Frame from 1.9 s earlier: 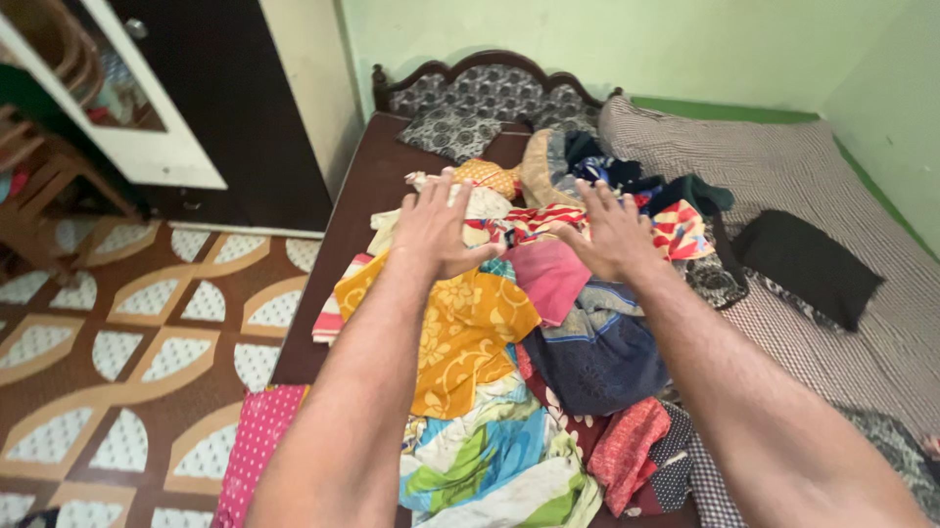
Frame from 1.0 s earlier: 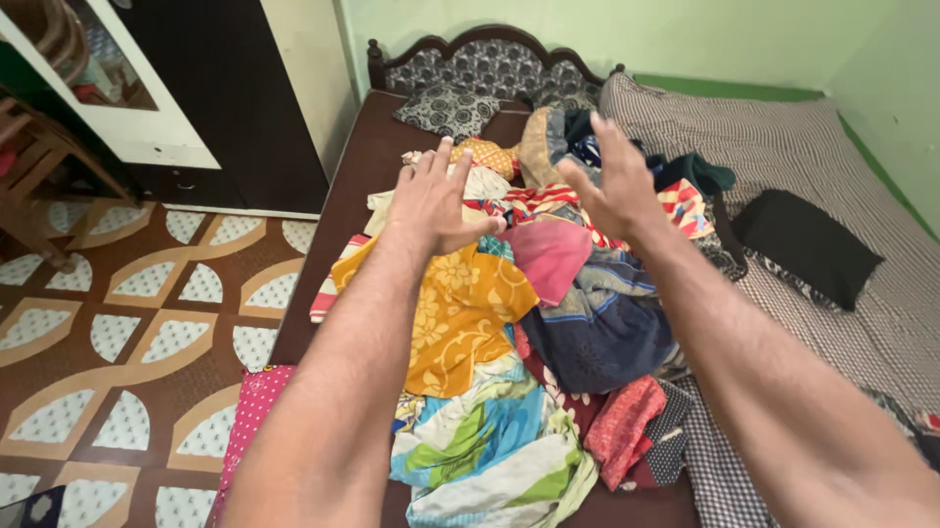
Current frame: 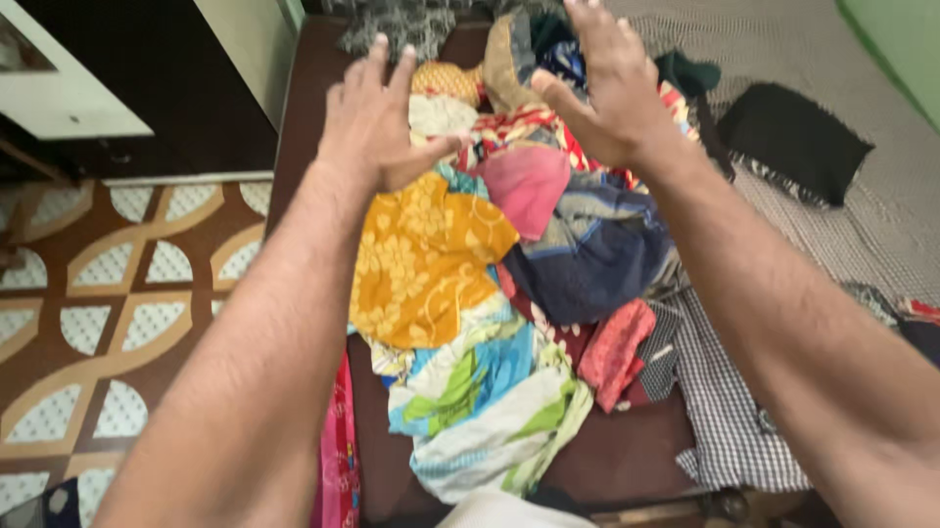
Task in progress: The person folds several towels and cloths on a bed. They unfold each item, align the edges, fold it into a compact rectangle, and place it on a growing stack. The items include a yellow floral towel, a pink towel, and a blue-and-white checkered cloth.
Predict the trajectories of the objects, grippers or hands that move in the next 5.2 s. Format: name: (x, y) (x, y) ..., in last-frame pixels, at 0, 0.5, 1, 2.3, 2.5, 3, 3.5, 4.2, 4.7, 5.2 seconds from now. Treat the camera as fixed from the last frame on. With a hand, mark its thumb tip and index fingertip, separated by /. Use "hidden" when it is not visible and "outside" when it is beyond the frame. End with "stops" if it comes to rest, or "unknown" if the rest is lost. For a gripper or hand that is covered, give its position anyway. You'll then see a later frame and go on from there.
yellow floral towel: (423, 257) (423, 257) (423, 257) (423, 257) (423, 257) (417, 257) (396, 258) stops
pink towel: (526, 186) (526, 186) (526, 186) (526, 186) (526, 186) (539, 198) (532, 211) (540, 215) stops
left hand: (462, 138)/(405, 39) (480, 139)/(428, 37) (480, 141)/(425, 37) (453, 210)/(427, 161) (451, 215)/(434, 169) (453, 236)/(436, 198) (452, 239)/(431, 205) (450, 238)/(426, 207) stops
right hand: (542, 78)/outside (546, 81)/outside (537, 78)/outside (495, 205)/(517, 163) (495, 209)/(516, 172) (479, 240)/(497, 205) (470, 245)/(484, 216) (479, 243)/(487, 231) (483, 243)/(495, 239) (481, 243)/(495, 225)

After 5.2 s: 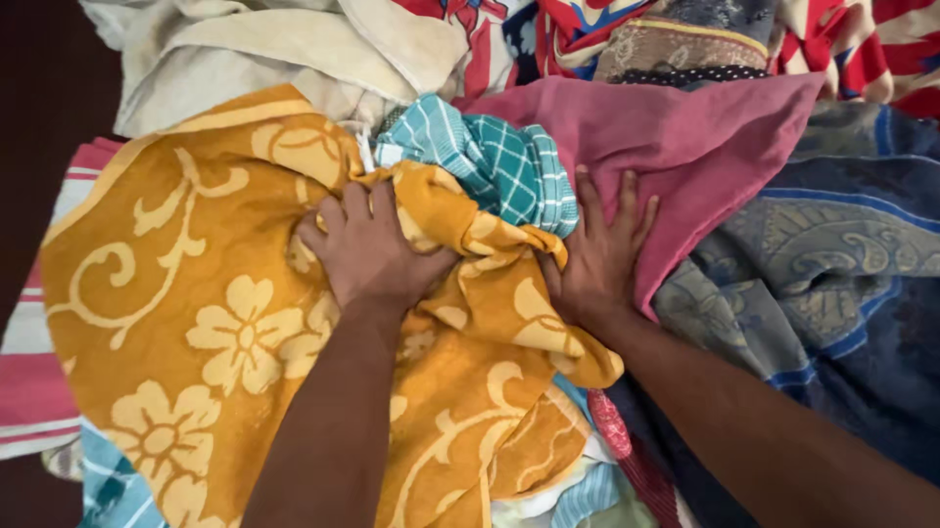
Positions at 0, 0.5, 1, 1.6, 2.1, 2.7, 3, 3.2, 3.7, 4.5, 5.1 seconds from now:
pink towel: (668, 154) (644, 178) (627, 194) (726, 352) hidden hidden hidden hidden hidden hidden hidden
left hand: (460, 251)/(383, 190) (469, 237)/(380, 188) (464, 229)/(394, 174) unknown
right hand: (535, 247)/(566, 197) (535, 290)/(562, 233) (532, 307)/(547, 257) unknown

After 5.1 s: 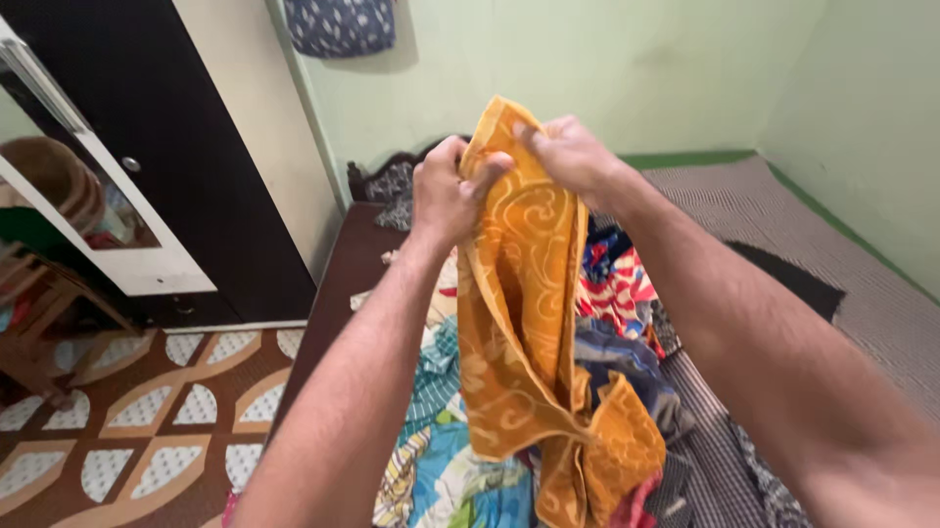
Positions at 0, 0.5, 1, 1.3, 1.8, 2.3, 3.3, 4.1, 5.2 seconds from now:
yellow floral towel: (532, 315) (533, 296) (551, 260) (548, 295) (521, 271) (502, 204) (489, 314) (497, 319) (506, 343)
left hand: (501, 165)/(479, 176) (482, 159)/(483, 176) (423, 237)/(414, 228) (321, 167)/(299, 163) (300, 153)/(280, 125) outside (310, 201)/(304, 190) (299, 190)/(280, 181) (286, 265)/(276, 223)
right hand: (517, 131)/(508, 163) (535, 123)/(529, 138) outside (690, 147)/(688, 130) (720, 78)/(699, 112) outside (699, 136)/(698, 136) (698, 121)/(710, 117) (712, 213)/(684, 196)

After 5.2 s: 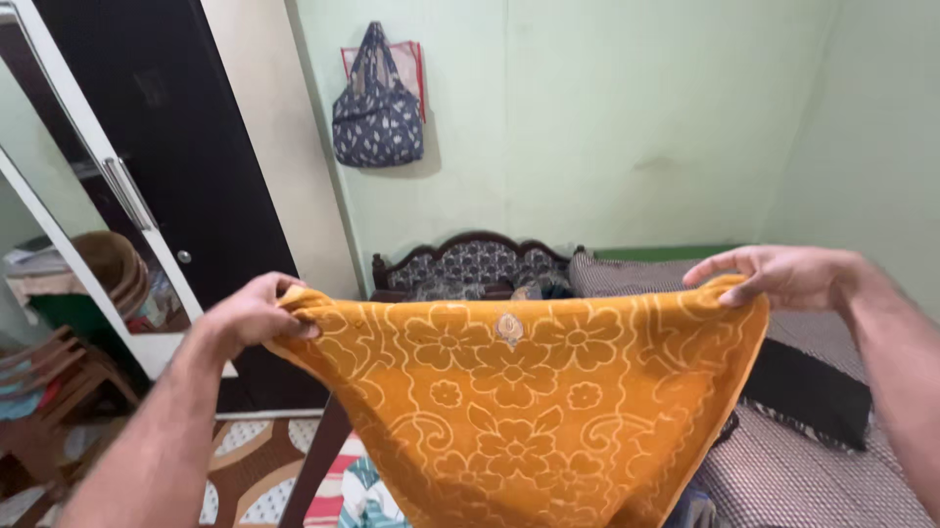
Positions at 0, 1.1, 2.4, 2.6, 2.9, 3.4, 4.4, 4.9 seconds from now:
yellow floral towel: (521, 418) (526, 423) (496, 319) (492, 324) (513, 350) (499, 355) (530, 393) (516, 391)
left hand: (318, 335)/(311, 296) (318, 370)/(322, 336) (186, 156)/(187, 158) (199, 173)/(203, 181) (230, 208)/(235, 209) (265, 256)/(275, 197) (294, 334)/(287, 289) (285, 285)/(307, 286)
right hand: (715, 298)/(689, 279) (717, 325)/(694, 301) (780, 97)/(774, 100) (770, 107)/(757, 114) (776, 159)/(759, 146) (725, 213)/(743, 149) (710, 262)/(706, 241) (731, 318)/(684, 270)

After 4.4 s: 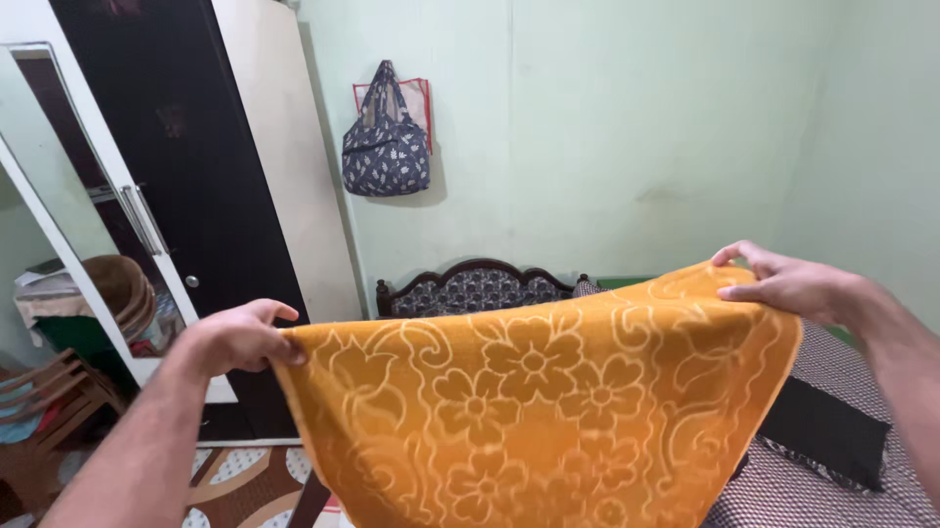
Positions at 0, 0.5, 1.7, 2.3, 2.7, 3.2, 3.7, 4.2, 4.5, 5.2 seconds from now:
yellow floral towel: (536, 418) (522, 415) (521, 420) (515, 401) (522, 395) (533, 401) (526, 385) (538, 393) (537, 403) (577, 393)
left hand: (307, 354)/(301, 310) (300, 307)/(321, 308) (336, 327)/(334, 307) (316, 282)/(326, 282) (323, 296)/(325, 282) (309, 282)/(310, 291) (303, 310)/(296, 265) (308, 281)/(258, 263) (307, 286)/(296, 283) (339, 323)/(339, 277)
right hand: (714, 291)/(710, 269) (736, 346)/(689, 298) (727, 302)/(719, 267) (729, 268)/(711, 270) (730, 269)/(733, 257) (747, 244)/(758, 228) (772, 239)/(781, 213) (742, 259)/(743, 252) (749, 301)/(742, 267) (760, 265)/(754, 258)

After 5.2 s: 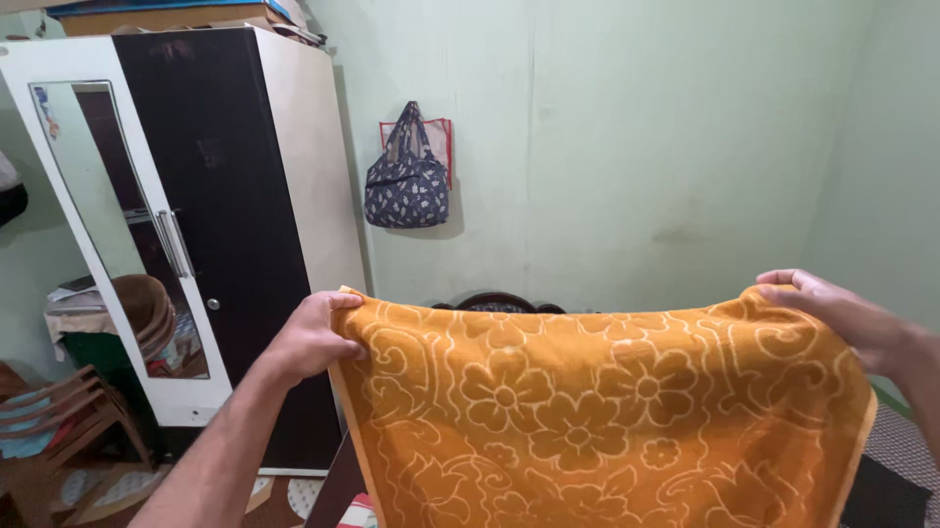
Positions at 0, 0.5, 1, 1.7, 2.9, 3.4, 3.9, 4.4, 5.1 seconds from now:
yellow floral towel: (587, 418) (551, 407) (549, 436) (575, 435) (570, 421) (545, 416) (550, 434) (525, 424) (532, 428)
left hand: (358, 339)/(360, 296) (335, 307)/(311, 277) (336, 318)/(342, 304) (341, 326)/(342, 302) (334, 395)/(317, 372) (328, 329)/(310, 321) (358, 368)/(366, 344) (329, 314)/(334, 319) (341, 327)/(346, 319)
right hand: (770, 298)/(764, 290) (753, 313)/(780, 266) (769, 319)/(741, 292) (760, 293)/(752, 289) (742, 273)/(747, 260) (754, 305)/(742, 276) (756, 293)/(753, 295) (745, 340)/(725, 319) (748, 298)/(732, 294)

